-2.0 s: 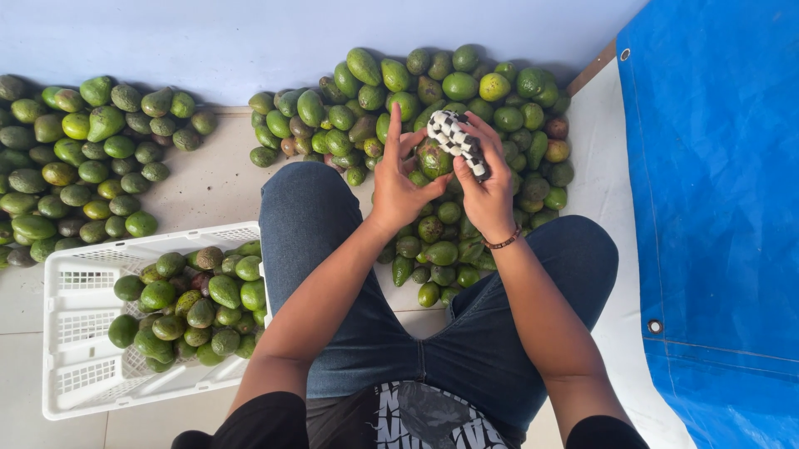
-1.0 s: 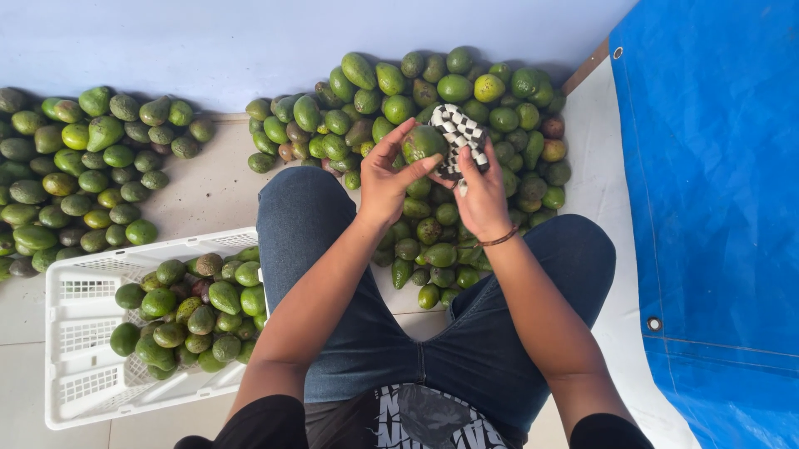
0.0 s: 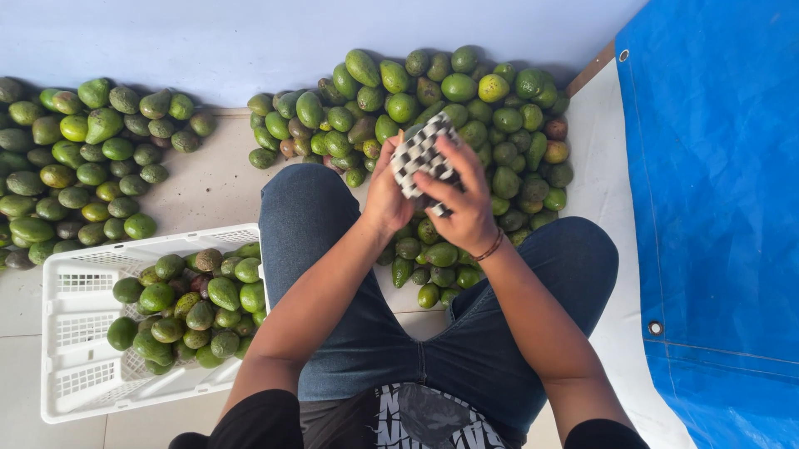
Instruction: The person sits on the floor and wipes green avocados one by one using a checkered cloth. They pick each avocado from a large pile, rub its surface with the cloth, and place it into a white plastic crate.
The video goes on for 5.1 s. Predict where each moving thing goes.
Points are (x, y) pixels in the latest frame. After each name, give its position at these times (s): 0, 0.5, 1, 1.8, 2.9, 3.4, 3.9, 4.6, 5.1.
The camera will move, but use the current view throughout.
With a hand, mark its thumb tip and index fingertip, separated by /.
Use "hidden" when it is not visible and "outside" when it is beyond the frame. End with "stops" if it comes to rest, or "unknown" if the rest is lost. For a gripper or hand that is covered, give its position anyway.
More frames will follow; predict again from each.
black and white checkered cloth: (424, 156) (454, 142) (433, 152) (429, 163) (430, 155) (434, 166) (427, 171) (433, 158) (417, 154)
round green-brown avocado: (423, 152) (435, 159) (426, 148) (409, 131) (313, 145) (238, 287) (186, 278) stops
left hand: (401, 149)/(409, 148) (418, 152)/(434, 139) (401, 146)/(407, 127) (397, 152)/(393, 139) (276, 179)/(260, 155) (203, 296)/(216, 304) (176, 295)/(180, 287) (329, 210)/(321, 204) (357, 177)/(334, 175)
right hand: (415, 192)/(414, 178) (448, 165)/(455, 141) (426, 174)/(428, 158) (418, 185)/(431, 164) (440, 163)/(447, 144) (444, 156)/(444, 171) (440, 165)/(429, 163) (435, 152)/(446, 171) (417, 141)/(433, 164)

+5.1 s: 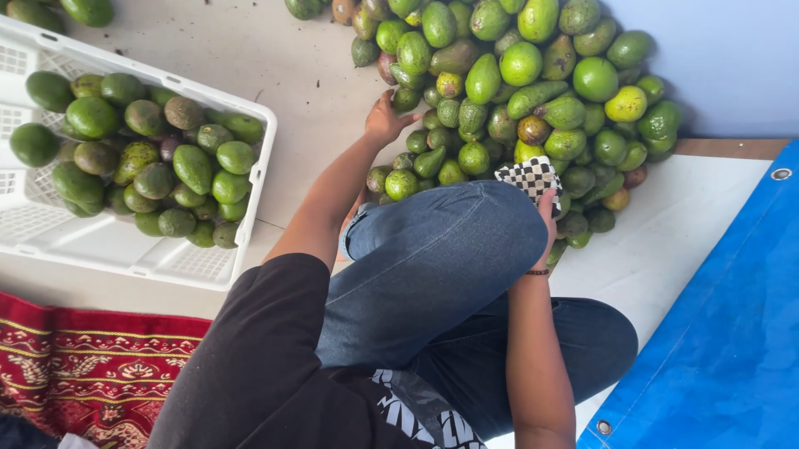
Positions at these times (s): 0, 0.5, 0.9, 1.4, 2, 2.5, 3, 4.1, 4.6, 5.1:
black and white checkered cloth: (531, 181) (537, 179) (559, 193) (633, 232) (676, 258) (676, 285) (696, 327) (677, 259) (699, 300) (686, 272)
pear-shaped green avocado: (406, 99) (404, 112) (388, 141) (336, 71) (533, 186) (594, 206) (600, 237) (598, 225) (598, 217) (605, 221)
left hand: (419, 116)/(390, 91) (416, 122)/(393, 110) (399, 149)/(379, 143) (333, 96)/(331, 60) (539, 290)/(600, 166) (600, 236)/(626, 198) (613, 276)/(648, 236) (602, 256)/(635, 221) (601, 254)/(641, 207) (606, 253)/(640, 216)
right hand: (550, 178)/(535, 194) (558, 174)/(537, 191) (588, 196)/(563, 198) (672, 247)/(636, 240) (695, 293)/(696, 247) (654, 296)/(708, 293) (672, 343)/(730, 311) (654, 273)/(695, 256) (678, 318)/(725, 282) (668, 280)/(712, 256)

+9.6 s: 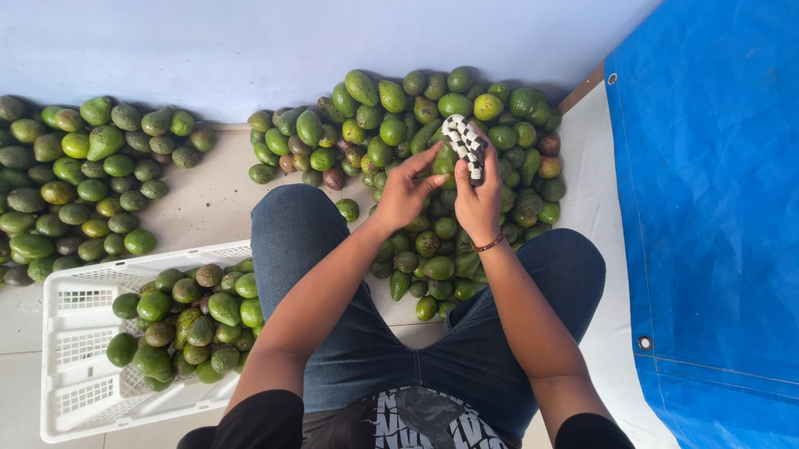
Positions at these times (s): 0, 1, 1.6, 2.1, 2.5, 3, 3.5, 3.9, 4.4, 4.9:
left hand: (445, 176)/(442, 140) (431, 163)/(425, 131) (433, 169)/(424, 142) (435, 171)/(428, 144) (432, 167)/(424, 140) (433, 166)/(425, 139) (433, 167)/(425, 139) (434, 166)/(425, 141) (434, 171)/(428, 143) (441, 175)/(439, 146)
right hand: (460, 155)/(472, 128) (461, 160)/(473, 143) (449, 163)/(465, 136) (451, 167)/(467, 140) (452, 169)/(463, 154) (452, 170)/(469, 151) (452, 171)/(468, 149) (449, 167)/(465, 138) (448, 166)/(464, 137) (450, 164)/(461, 131)

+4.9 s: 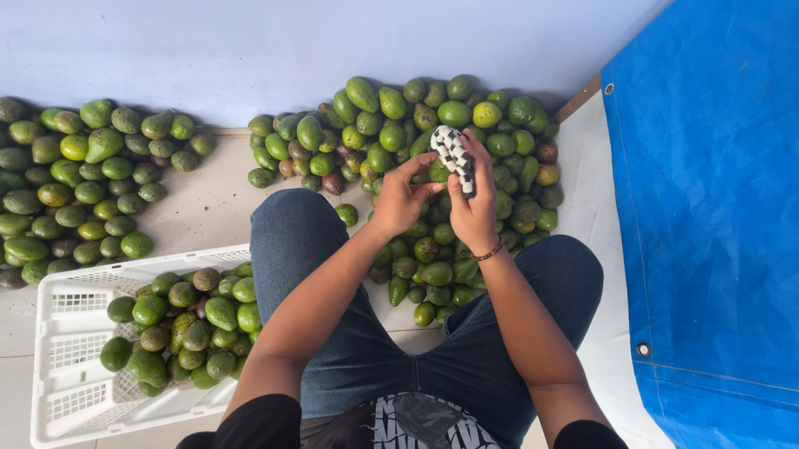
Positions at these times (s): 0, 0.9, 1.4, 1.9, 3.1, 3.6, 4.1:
black and white checkered cloth: (453, 155) (466, 150) (465, 151) (463, 155) (470, 144) stops
right hand: (450, 170)/(461, 138) (464, 166)/(474, 145) (467, 163)/(473, 145) (460, 164)/(468, 149) (465, 158)/(481, 141) stops

